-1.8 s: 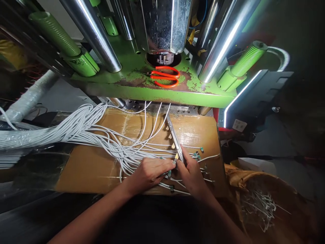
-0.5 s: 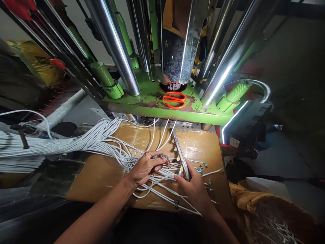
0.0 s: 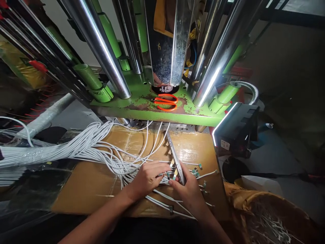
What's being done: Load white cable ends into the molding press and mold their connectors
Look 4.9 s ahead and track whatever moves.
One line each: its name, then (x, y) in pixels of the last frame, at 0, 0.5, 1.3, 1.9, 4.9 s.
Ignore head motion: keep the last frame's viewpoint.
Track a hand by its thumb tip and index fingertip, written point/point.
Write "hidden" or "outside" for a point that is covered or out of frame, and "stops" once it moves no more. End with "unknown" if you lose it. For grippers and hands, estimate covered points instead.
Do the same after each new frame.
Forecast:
bunch of white cables: (155, 140) (155, 140) (155, 140) (155, 140) (154, 123)
bunch of white cables: (162, 176) (160, 167) (162, 169) (162, 168) (159, 164)
left hand: (165, 172)/(173, 171) (161, 156)/(165, 153) (166, 158)/(168, 158) (163, 161)/(170, 161) (153, 128)/(155, 121)

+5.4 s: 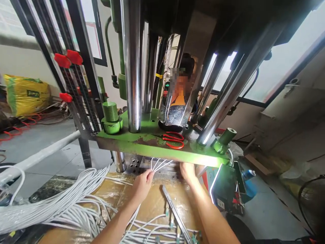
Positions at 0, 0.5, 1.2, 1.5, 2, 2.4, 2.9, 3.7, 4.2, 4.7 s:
metal connector holder bar: (176, 214) (176, 214) (176, 214) (176, 214) (176, 214) (181, 217) (176, 188) (175, 183) (177, 185) (177, 185)
metal connector holder bar: hidden (170, 171) (170, 194) (177, 196) (186, 198) (181, 191) stops
bunch of white cables: (155, 169) (143, 175) (145, 200) hidden hidden hidden hidden hidden hidden hidden
bunch of white cables: (154, 224) (154, 224) (154, 224) (154, 224) (154, 224) (154, 224) (161, 213) (161, 206) stops
left hand: (153, 171)/(155, 173) (141, 178)/(137, 185) (141, 211)/(131, 223) unknown

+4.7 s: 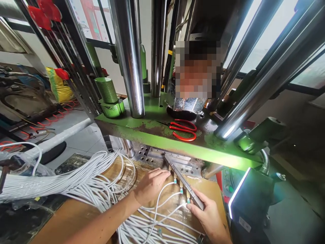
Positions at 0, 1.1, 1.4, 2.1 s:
metal connector holder bar: (184, 182) (176, 154) (176, 154) hidden
bunch of white cables: (165, 198) (160, 161) stops
left hand: (167, 177)/(175, 176) (166, 146)/(163, 144) (165, 147)/(164, 146) (151, 168)/(150, 171)
right hand: (189, 203)/(188, 187) (187, 150)/(188, 146) unknown

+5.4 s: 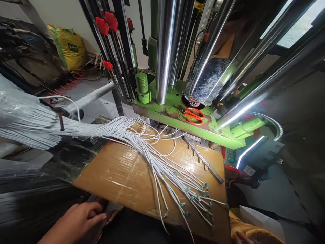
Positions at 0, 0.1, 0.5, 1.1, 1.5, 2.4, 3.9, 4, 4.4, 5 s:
metal connector holder bar: (203, 159) (203, 159) (203, 159) (203, 159) (203, 159) (203, 159) (189, 158) (189, 159) (188, 158) (188, 161)
bunch of white cables: (178, 177) (178, 177) (168, 169) (173, 173) (172, 172) (180, 168) (175, 182) (174, 185) (173, 183) (170, 171)
left hand: (107, 206)/(103, 215) (124, 192)/(130, 188) (158, 168)/(163, 167) (160, 164)/(164, 161) (161, 163)/(166, 164) (176, 171)/(171, 183) (173, 179)/(183, 180) (173, 180)/(183, 181) (172, 178)/(185, 181) (180, 166)/(179, 171)

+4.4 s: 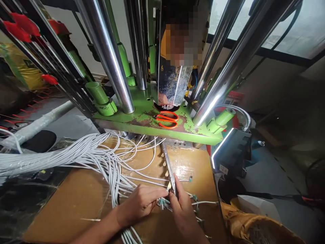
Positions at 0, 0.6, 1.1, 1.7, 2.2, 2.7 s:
bunch of white cables: (160, 199) (154, 187) (158, 190) (156, 192) (152, 184) (152, 179)
left hand: (154, 196)/(169, 195) (161, 179)/(161, 185) (154, 183)/(168, 183) (155, 184)/(166, 182) (158, 166)/(162, 164) (159, 167)/(163, 166)
right hand: (170, 190)/(172, 173) (165, 194)/(172, 174) (166, 191)/(171, 173) (166, 190)/(171, 172) stops

